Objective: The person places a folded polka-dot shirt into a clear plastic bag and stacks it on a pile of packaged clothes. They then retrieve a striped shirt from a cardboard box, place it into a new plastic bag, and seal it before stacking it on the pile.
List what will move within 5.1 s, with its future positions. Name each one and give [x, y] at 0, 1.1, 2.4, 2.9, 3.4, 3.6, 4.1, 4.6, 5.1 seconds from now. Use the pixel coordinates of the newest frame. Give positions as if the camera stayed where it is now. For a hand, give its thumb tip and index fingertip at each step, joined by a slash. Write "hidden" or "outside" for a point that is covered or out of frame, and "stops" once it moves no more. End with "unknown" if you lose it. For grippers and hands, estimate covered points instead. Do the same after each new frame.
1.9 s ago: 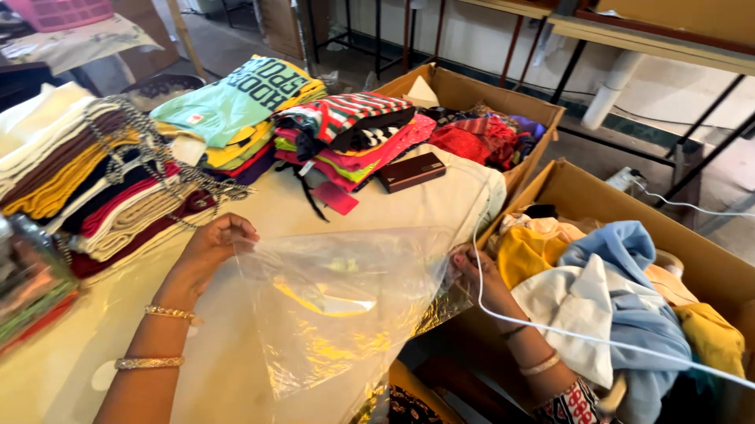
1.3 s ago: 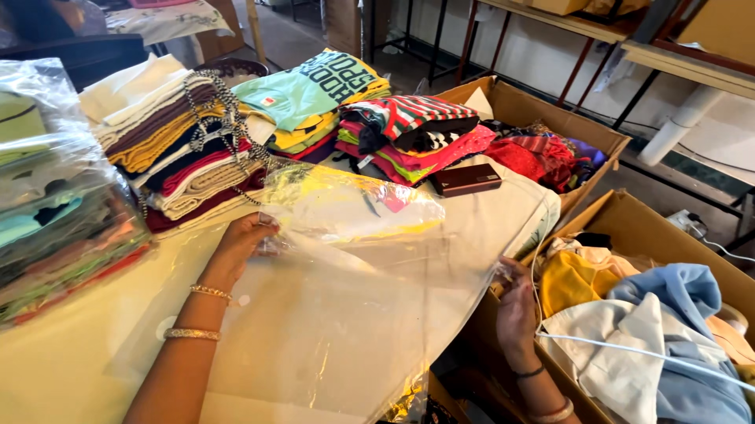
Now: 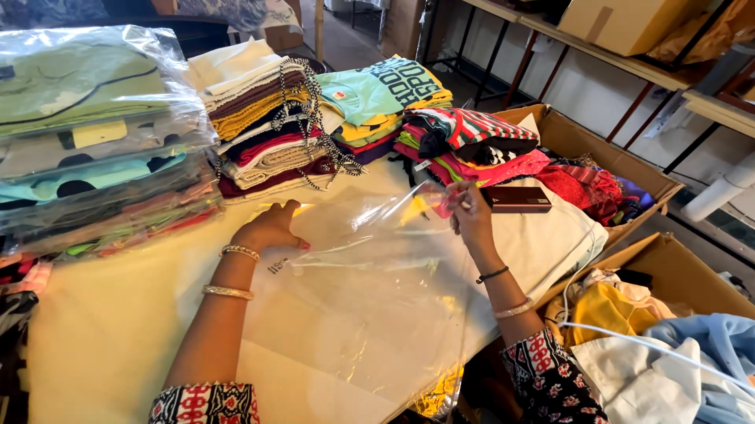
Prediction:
clear plastic bag: [360, 294] [358, 300] [366, 264] [344, 290] [346, 300] [342, 295] [356, 294] [340, 290] [335, 295]
left hand: [306, 250]/[298, 205] [284, 222]/[285, 202] [267, 231]/[268, 228] [268, 238]/[270, 215] [253, 232]/[265, 223] [239, 232]/[254, 227] [310, 265]/[330, 225] [307, 243]/[301, 243] [293, 239]/[295, 242]
right hand: [447, 203]/[449, 193] [371, 345]/[356, 325] [474, 183]/[468, 174] [382, 231]/[389, 201] [406, 236]/[396, 209] [409, 233]/[398, 213] [406, 231]/[392, 213] [397, 212]/[391, 199] [380, 229]/[381, 206]

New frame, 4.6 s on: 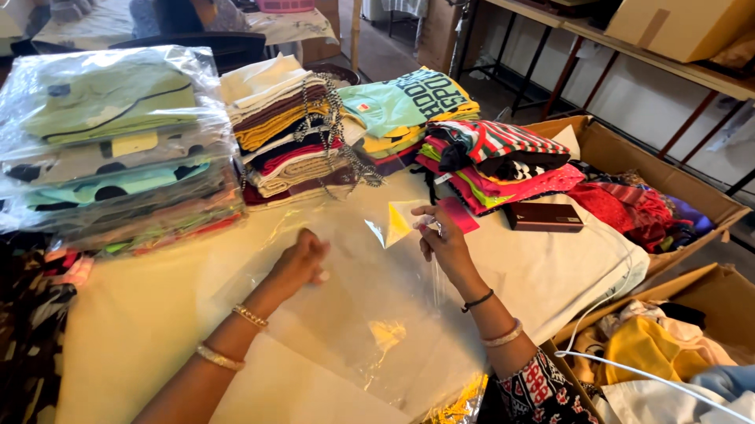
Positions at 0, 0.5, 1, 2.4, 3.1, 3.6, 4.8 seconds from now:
clear plastic bag: [360, 300] [353, 304] [355, 304] [336, 273] [342, 284] [347, 289] [350, 308]
left hand: [331, 251]/[326, 251] [318, 247]/[319, 249] [300, 235]/[299, 244] [311, 253]/[320, 240] [242, 217]/[238, 214] [244, 219]/[241, 211] [282, 263]/[278, 245]
right hand: [422, 227]/[416, 214] [403, 244]/[405, 221] [365, 342]/[340, 282] [433, 229]/[418, 230] [409, 235]/[414, 248] [433, 223]/[419, 229] [394, 284]/[389, 253]

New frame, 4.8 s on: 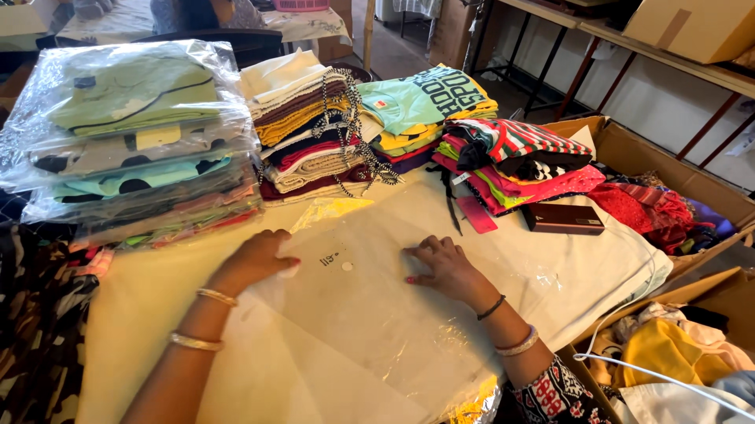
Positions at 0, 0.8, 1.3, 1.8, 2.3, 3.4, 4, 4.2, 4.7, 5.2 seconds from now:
clear plastic bag: [366, 306] [384, 322] [388, 312] [376, 309] stops
red, green and white striped shirt: [523, 138] [523, 138] [523, 138] [523, 138] [512, 142] [501, 123] [383, 245] [394, 264] [388, 277] [411, 227]
left hand: [296, 259]/[292, 242] [299, 224]/[306, 217] [316, 248]/[315, 231] [384, 307]/[384, 268] [384, 308]/[385, 268] [381, 307]/[381, 271] [306, 241]/[343, 229] [358, 268]/[348, 246] [381, 294]/[373, 244] [404, 330]/[413, 301]
right hand: [410, 283]/[404, 252] [384, 281]/[368, 275] [396, 265]/[392, 238] [457, 165]/[454, 158] [563, 153]/[563, 137] [518, 102]/[532, 66] [418, 212]/[398, 182] [412, 231]/[396, 208] [369, 254]/[377, 250] [419, 209]/[409, 202]

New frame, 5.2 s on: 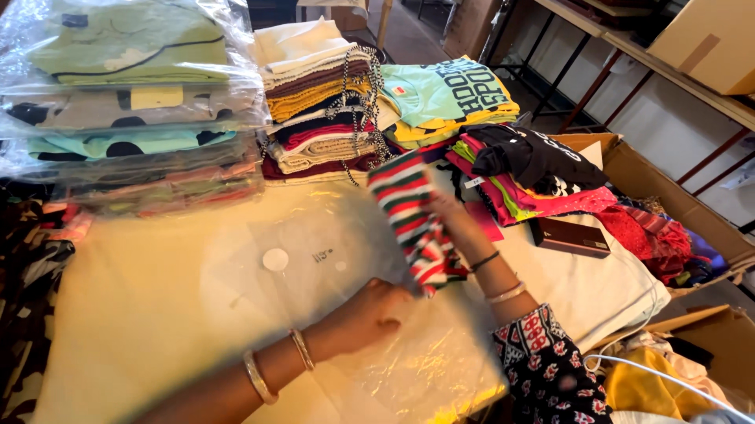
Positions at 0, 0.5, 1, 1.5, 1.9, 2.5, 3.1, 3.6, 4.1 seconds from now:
clear plastic bag: [366, 306] [370, 308] [370, 306] [367, 312] [369, 309] [367, 313] [365, 313] [368, 313] [363, 287]
red, green and white striped shirt: [413, 224] [464, 214] [442, 223] [447, 217] [471, 265] [456, 311] [444, 326] [433, 340] [411, 340]
left hand: [396, 328]/[407, 300] [384, 312]/[389, 289] [378, 299]/[373, 283] [374, 272]/[369, 273] [374, 301]/[407, 289] [374, 314]/[376, 297] [372, 317]/[370, 302] [370, 280]/[364, 270] [403, 315]/[412, 295]
right hand: [424, 207]/[414, 197] [478, 191]/[466, 181] [453, 201]/[441, 196] [460, 198]/[450, 191] [485, 232]/[477, 221] [468, 288]/[456, 273] [449, 310]/[436, 288] [432, 331]/[407, 300] [402, 309]/[398, 276]

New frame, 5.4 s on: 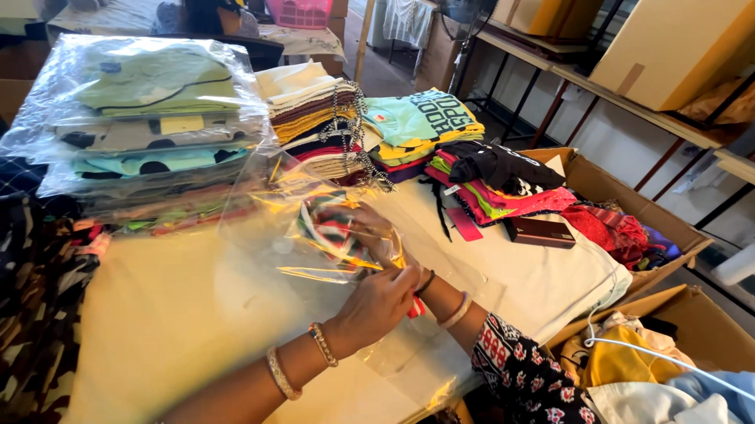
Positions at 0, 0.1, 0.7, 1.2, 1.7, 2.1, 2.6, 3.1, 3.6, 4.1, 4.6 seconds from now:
clear plastic bag: [342, 253] [345, 258] [353, 278] [357, 277] [357, 277] [356, 278] [353, 277] [357, 282] [347, 278] [347, 275] [351, 280]
red, green and white striped shirt: [348, 241] [345, 243] [341, 262] [347, 257] [356, 262] [358, 267] [354, 262] [347, 272] [320, 267] [319, 263] [327, 269]
left hand: [412, 291]/[412, 280] [414, 292]/[411, 282] [402, 295]/[399, 271] [403, 304]/[400, 261] [406, 306]/[406, 267] [405, 304]/[405, 274] [405, 302]/[405, 268] [406, 311]/[407, 270] [411, 318]/[415, 262] [413, 325]/[420, 284] [361, 245]/[344, 224]
right hand: [347, 242]/[326, 227] [339, 239]/[327, 219] [362, 273]/[338, 253] [343, 265]/[337, 251] [363, 265]/[348, 248] [359, 284]/[343, 264] [368, 277]/[353, 272] [341, 290]/[317, 267] [291, 283]/[267, 256] [284, 258]/[279, 226] [324, 268]/[300, 260]

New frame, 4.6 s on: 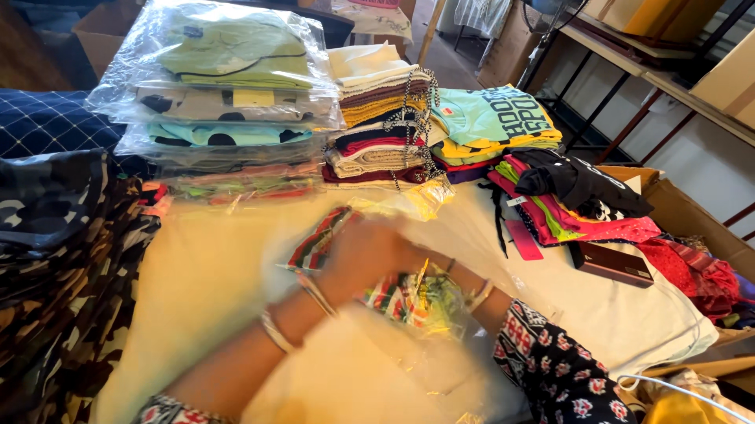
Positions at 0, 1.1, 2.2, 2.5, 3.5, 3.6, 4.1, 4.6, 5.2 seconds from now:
clear plastic bag: [395, 289] [413, 297] [411, 300] [413, 300] [414, 309] [413, 310] [417, 308] [424, 308] [424, 308]
red, green and white striped shirt: [372, 271] [395, 280] [392, 281] [395, 286] [400, 297] [402, 295] [405, 299] [409, 293] [413, 293]
left hand: [412, 254]/[397, 228] [338, 245]/[329, 243] [336, 241]/[331, 247] [338, 241]/[331, 250] [370, 244]/[368, 235] [374, 244]/[371, 236] [390, 264]/[384, 238] [392, 267]/[386, 236] [386, 263]/[382, 233]
right hand: [369, 271]/[345, 257] [407, 296]/[385, 285] [356, 286]/[341, 276] [345, 305]/[316, 290] [400, 333]/[377, 323] [416, 336]/[396, 329] [441, 342]/[433, 296] [471, 326]/[460, 293] [477, 349]/[455, 327]

